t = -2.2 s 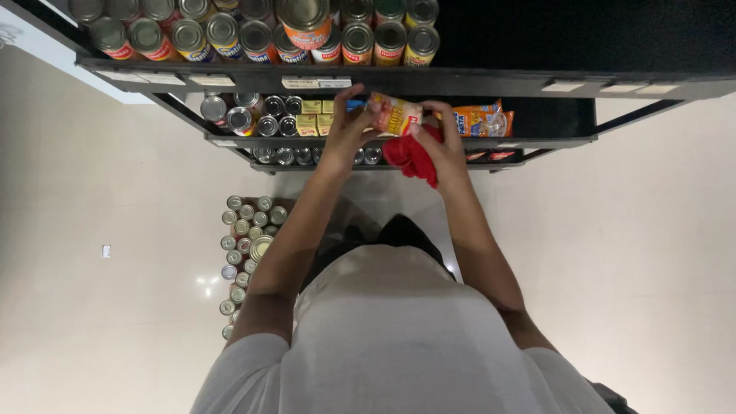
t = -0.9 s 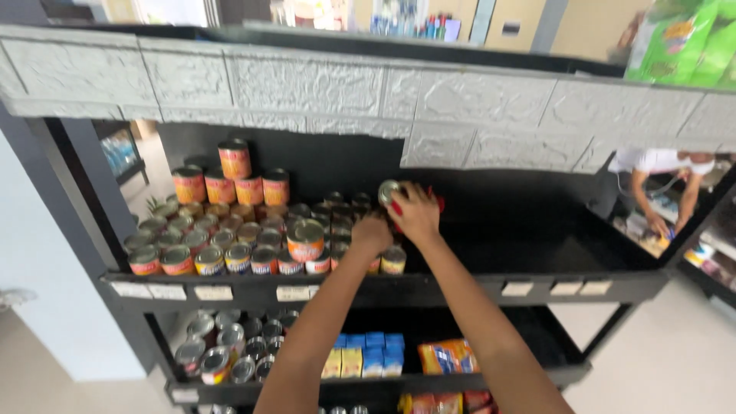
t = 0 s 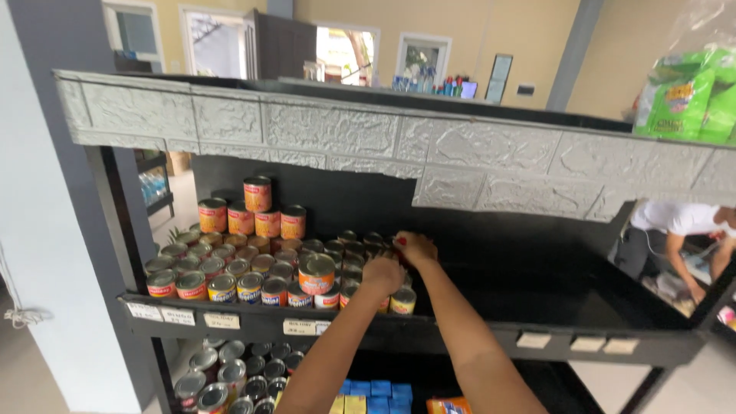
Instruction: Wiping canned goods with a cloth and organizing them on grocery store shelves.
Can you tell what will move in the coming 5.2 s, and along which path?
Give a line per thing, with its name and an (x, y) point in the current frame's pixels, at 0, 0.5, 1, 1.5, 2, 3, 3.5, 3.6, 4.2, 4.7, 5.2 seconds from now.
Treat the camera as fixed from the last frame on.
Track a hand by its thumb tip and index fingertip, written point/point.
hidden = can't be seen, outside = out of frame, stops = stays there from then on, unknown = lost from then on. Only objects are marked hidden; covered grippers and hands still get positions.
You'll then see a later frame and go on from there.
red cloth: (401, 241) (407, 262) (362, 278) (389, 263) (394, 270) stops
silver brick-pattern foam flap: (517, 195) (517, 195) (517, 195) (517, 195) (550, 189) (577, 177) (571, 179) (571, 179) (580, 180) (579, 187) (605, 187)
left hand: (403, 267)/(392, 271) (388, 289)/(382, 261) (356, 298)/(359, 280) (407, 281)/(388, 258) (547, 187)/(550, 180) (541, 152)/(562, 126) (536, 189)/(529, 176) (530, 198)/(525, 194) (527, 164)/(550, 147) (524, 174)/(543, 159) (578, 172)/(602, 149)
right hand: (398, 240)/(397, 244) (399, 254)/(400, 247) (372, 277)/(371, 255) (444, 267)/(441, 252) (564, 198)/(565, 175) (543, 153)/(542, 146) (547, 196)/(549, 173) (561, 195)/(563, 187) (549, 168)/(543, 159) (550, 167)/(547, 158) (581, 173)/(583, 158)

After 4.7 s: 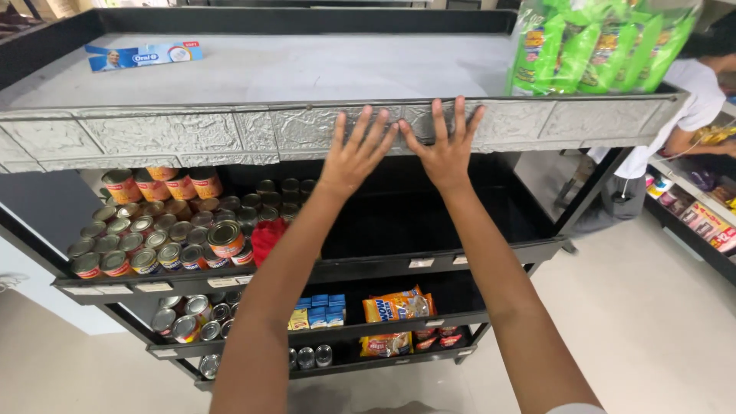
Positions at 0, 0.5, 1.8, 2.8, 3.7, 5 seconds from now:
red cloth: (268, 239) (268, 239) (268, 239) (268, 239) (269, 227) outside
silver brick-pattern foam flap: (431, 147) (450, 149) (381, 149) hidden hidden hidden
left hand: (379, 139)/(395, 122) (418, 142)/(438, 117) (317, 140)/(329, 117) (297, 232)/(301, 214) (259, 264)/(248, 258) outside
right hand: (410, 124)/(399, 121) (438, 129)/(432, 120) (343, 130)/(328, 113) (322, 233)/(312, 210) (287, 249)/(279, 235) (307, 397)/(303, 377)

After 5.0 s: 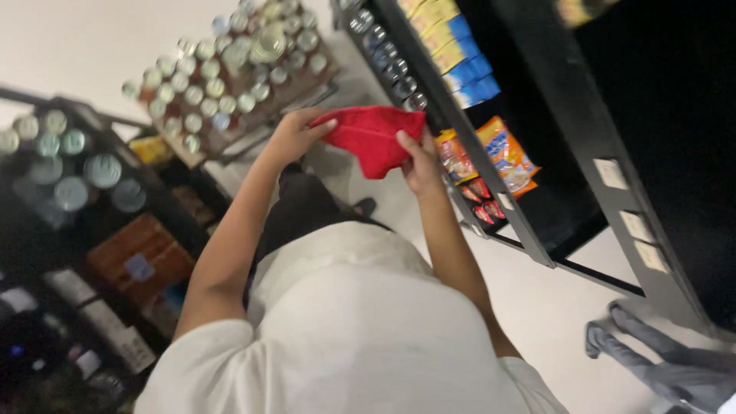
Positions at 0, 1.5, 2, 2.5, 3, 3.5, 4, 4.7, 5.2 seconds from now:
red cloth: (373, 135) (237, 75) (253, 80) (294, 93) (349, 113) (343, 171) (377, 195) (454, 255) (444, 345)
left hand: (330, 131)/(328, 125) (235, 86)/(263, 99) (257, 146)/(265, 152) (277, 143)/(282, 146) (285, 156)/(290, 157) (289, 207)/(294, 208) (311, 234)/(314, 233) (397, 274)/(398, 271) (411, 352)/(414, 345)
right hand: (398, 131)/(410, 114) (236, 82)/(250, 64) (266, 92)/(261, 77) (301, 100)/(300, 78) (352, 108)/(356, 102) (342, 155)/(346, 155) (378, 183)/(369, 178) (448, 240)/(450, 235) (435, 339)/(433, 328)

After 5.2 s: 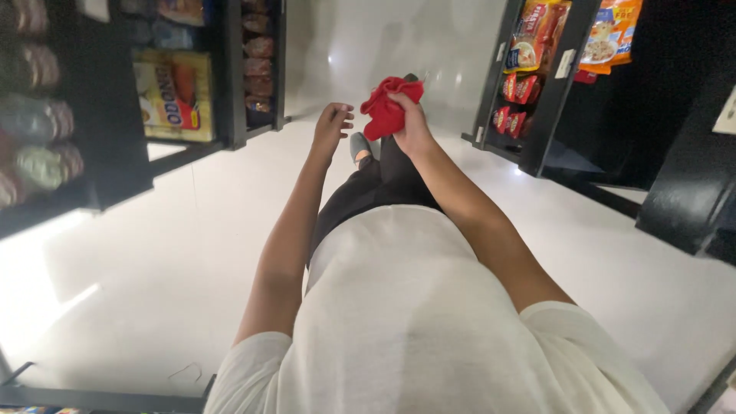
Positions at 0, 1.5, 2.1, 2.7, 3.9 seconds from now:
red cloth: (389, 106) outside outside outside outside
left hand: (344, 107)/(351, 110) outside outside outside outside
right hand: (386, 87)/(392, 82) outside outside outside outside

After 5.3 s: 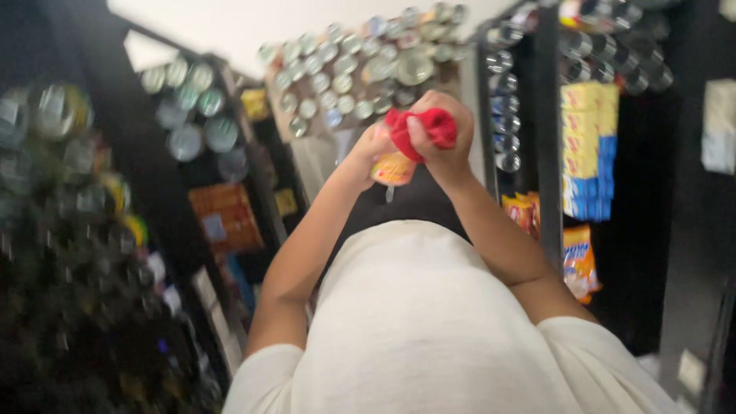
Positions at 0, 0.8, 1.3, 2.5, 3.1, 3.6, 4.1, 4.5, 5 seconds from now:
red cloth: (419, 130) (457, 167) (386, 128) (416, 163) (435, 108) (529, 36) (581, 179) (591, 206) (705, 255)
orange can with red band: (393, 164) (466, 112) (345, 156) (427, 216) (421, 104) (493, 34) (583, 141) (627, 198) outside
left hand: (392, 142)/(401, 132) (458, 73)/(488, 109) (304, 130)/(355, 113) (384, 179)/(377, 153) (378, 76)/(412, 79) (426, 18)/(478, 7) (558, 116)/(572, 106) (606, 235)/(638, 155) (705, 219)/(710, 169)
right hand: (406, 118)/(419, 128) (424, 193)/(449, 129) (386, 111)/(376, 92) (419, 166)/(403, 152) (423, 132)/(415, 110) (478, 63)/(517, 8) (582, 148)/(597, 146) (605, 210)/(607, 171) (655, 290)/(714, 218)

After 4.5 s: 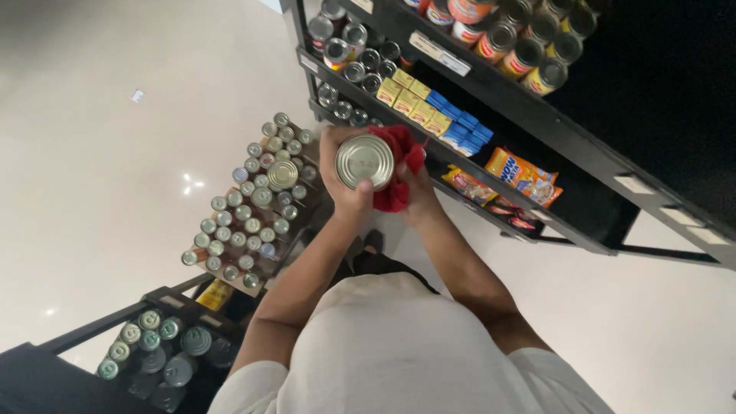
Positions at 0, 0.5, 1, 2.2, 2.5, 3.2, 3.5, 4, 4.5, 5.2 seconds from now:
red cloth: (398, 167) (433, 150) (427, 70) outside outside outside (363, 4) (344, 141) (346, 180) (281, 180)
orange can with red band: (366, 163) (418, 128) outside outside outside outside outside hidden hidden hidden
left hand: (367, 196)/(359, 132) (411, 134)/(409, 97) outside outside outside outside (342, 20)/outside (307, 171)/(300, 174) (303, 224)/(294, 224) (253, 246)/(241, 251)
right hand: (398, 165)/(390, 138) (426, 196)/(422, 126) (398, 42)/outside outside outside outside outside (327, 124)/(351, 121) (346, 165)/(350, 162) (280, 166)/(282, 167)

